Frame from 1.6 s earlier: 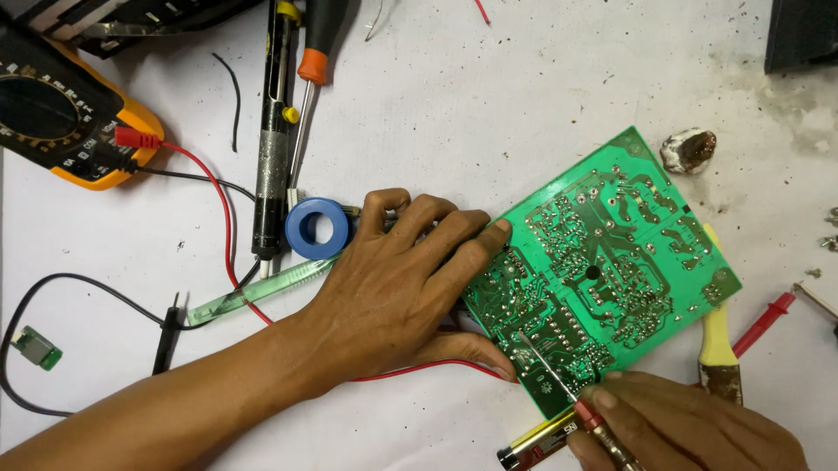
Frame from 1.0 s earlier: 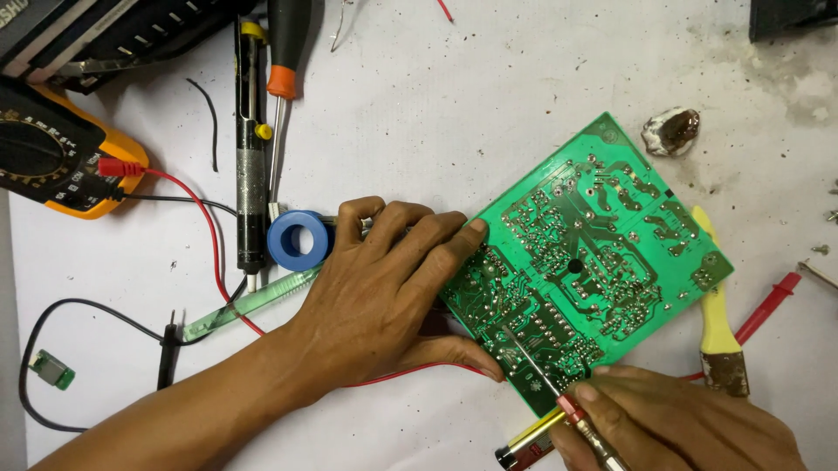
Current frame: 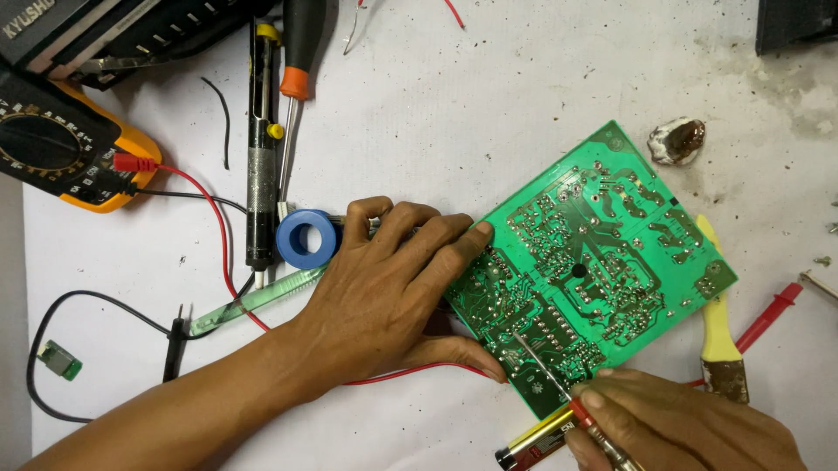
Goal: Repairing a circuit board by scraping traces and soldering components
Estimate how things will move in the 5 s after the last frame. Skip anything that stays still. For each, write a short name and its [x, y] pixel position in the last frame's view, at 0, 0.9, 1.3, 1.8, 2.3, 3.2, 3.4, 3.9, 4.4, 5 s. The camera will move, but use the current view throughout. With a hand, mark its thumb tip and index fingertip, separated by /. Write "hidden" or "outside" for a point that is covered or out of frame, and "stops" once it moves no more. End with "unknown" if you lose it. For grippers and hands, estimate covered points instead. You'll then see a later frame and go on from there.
clear-handled tester screwdriver with red collar: [581, 412] [592, 413] [608, 409] [693, 384] [657, 308] [653, 312] [657, 310] [658, 312] [733, 315] [673, 435]
right hand: [570, 416]/[583, 389] [578, 417]/[587, 382] [590, 405]/[592, 372] [698, 400]/[672, 363] [615, 308]/[602, 300] [604, 306]/[597, 311] [610, 298]/[603, 308] [606, 310]/[599, 311] [701, 348]/[655, 305] [636, 416]/[638, 395]

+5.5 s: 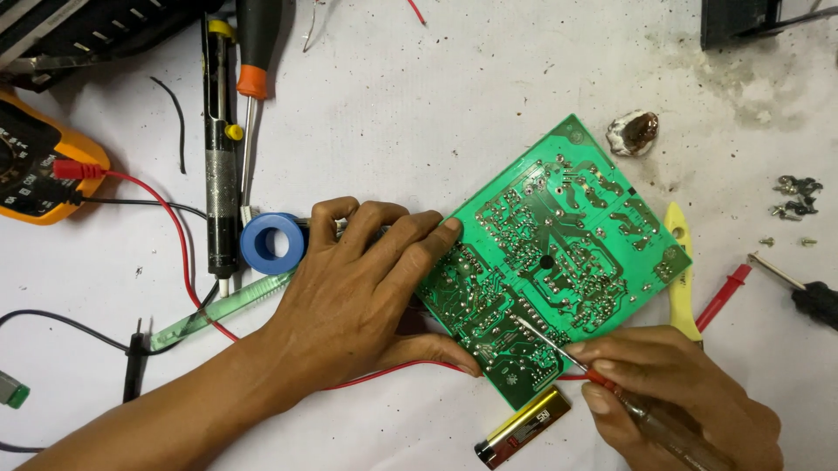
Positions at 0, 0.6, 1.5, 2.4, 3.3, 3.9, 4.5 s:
green circuit board with grey cable: [551, 260] [552, 260] [553, 260] [546, 266] [542, 233] [537, 219] [541, 216]
clear-handled tester screwdriver with red collar: [626, 399] [729, 409] [707, 423] [662, 383] [606, 331] [578, 329] [581, 332]
left hand: [479, 378]/[450, 227] [481, 378]/[451, 228] [480, 378]/[451, 226] [465, 377]/[432, 238] [465, 340]/[426, 222] [470, 326]/[426, 215] [470, 327]/[427, 213]
right hand: [589, 378]/[600, 365] [720, 404]/[690, 388] [675, 400]/[669, 386] [647, 387]/[648, 354] [573, 324]/[585, 303] [554, 320]/[567, 314] [561, 311]/[565, 320]

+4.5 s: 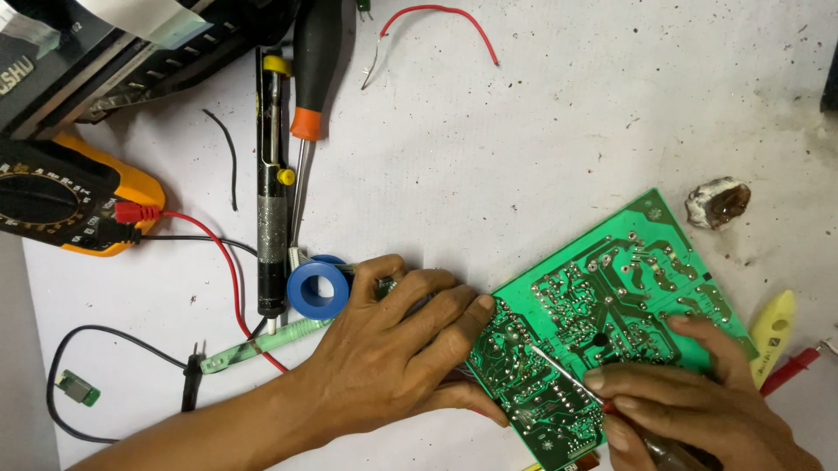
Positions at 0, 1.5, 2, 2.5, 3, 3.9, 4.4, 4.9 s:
green circuit board with grey cable: [608, 327] [603, 332] [604, 333] [605, 335] [607, 337] [615, 376] stops
clear-handled tester screwdriver with red collar: [625, 419] [623, 420] [626, 419] [624, 421] [625, 421] [637, 439] [659, 389] [650, 394]
left hand: [518, 424]/[485, 304] [516, 428]/[483, 307] [516, 427]/[483, 307] [516, 429]/[483, 308] [519, 429]/[483, 309] outside/[502, 332] outside/[504, 341] outside/[501, 341]
right hand: [606, 393]/[609, 401] [599, 406]/[606, 401] [604, 410]/[607, 405] [602, 394]/[606, 398] [600, 392]/[606, 396] outside/[630, 421] [641, 404]/[647, 349] [631, 407]/[629, 360]

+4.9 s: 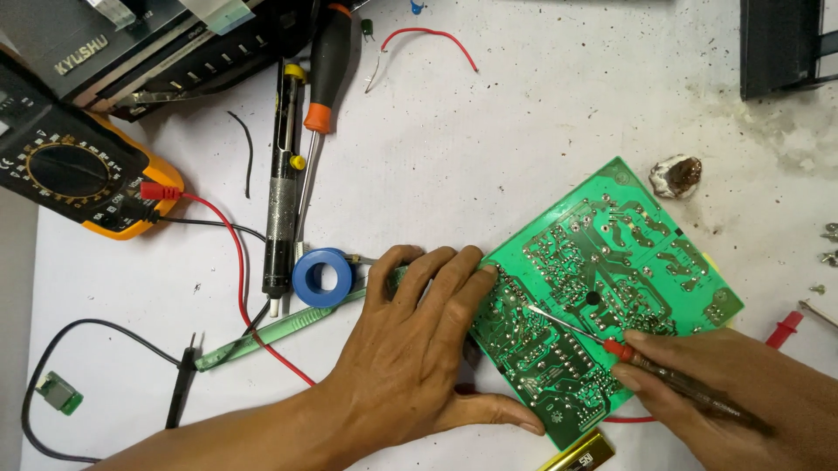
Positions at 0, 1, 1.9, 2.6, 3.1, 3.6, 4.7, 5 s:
green circuit board with grey cable: [600, 298] [586, 307] [578, 307] stops
clear-handled tester screwdriver with red collar: [649, 368] [626, 383] [598, 373] [591, 358] [589, 359] [588, 363] [619, 361] [623, 352]
left hand: [540, 436]/[491, 273] [529, 435]/[487, 241] [527, 435]/[481, 246] stops
right hand: [634, 385]/[623, 335] [617, 401]/[598, 364] [584, 367]/[569, 342] [575, 354]/[535, 303] [570, 357]/[530, 305] [570, 357]/[526, 302] [602, 362]/[560, 318] [607, 357]/[551, 304]

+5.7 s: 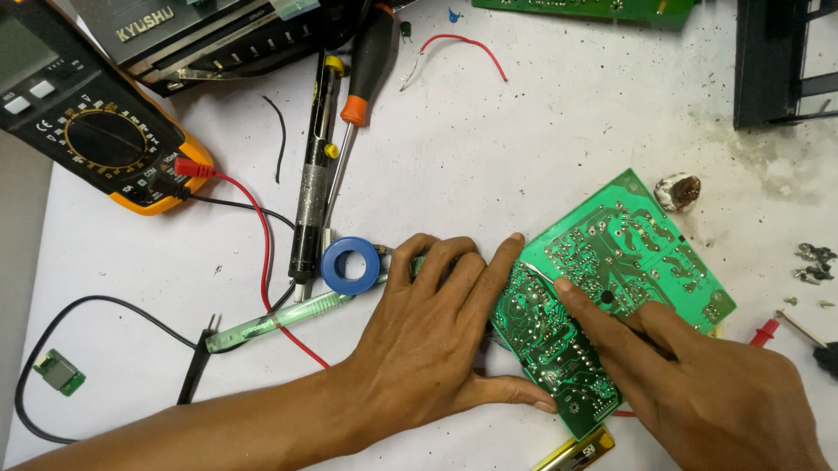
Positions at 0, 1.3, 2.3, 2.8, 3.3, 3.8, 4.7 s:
green circuit board with grey cable: [608, 297] [622, 299] [610, 350] [592, 329] [589, 316] stops
clear-handled tester screwdriver with red collar: [631, 327] [769, 261] [777, 392] [678, 310] [673, 305] [657, 301] [663, 297]
left hand: [554, 414]/[518, 238] [565, 417]/[528, 234] [559, 371]/[527, 215] [554, 362]/[534, 203] [558, 351]/[543, 205] stops
right hand: [613, 337]/[565, 287] [776, 278]/[754, 241] [783, 405]/[744, 359] [665, 328]/[621, 286] [652, 323]/[614, 277] [655, 315]/[617, 272] [652, 298]/[619, 273]

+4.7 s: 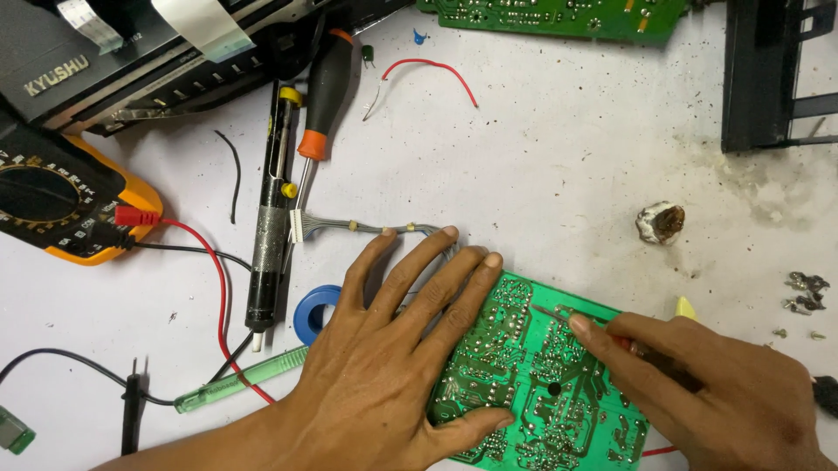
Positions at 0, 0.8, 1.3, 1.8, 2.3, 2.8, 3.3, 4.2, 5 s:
right hand: [624, 347]/[588, 321] [608, 390]/[580, 314] [604, 470]/[571, 318] [630, 339]/[590, 315] [599, 356]/[595, 337] [619, 361]/[588, 324] [615, 356]/[580, 324] [610, 363]/[582, 320] [611, 364]/[576, 328]

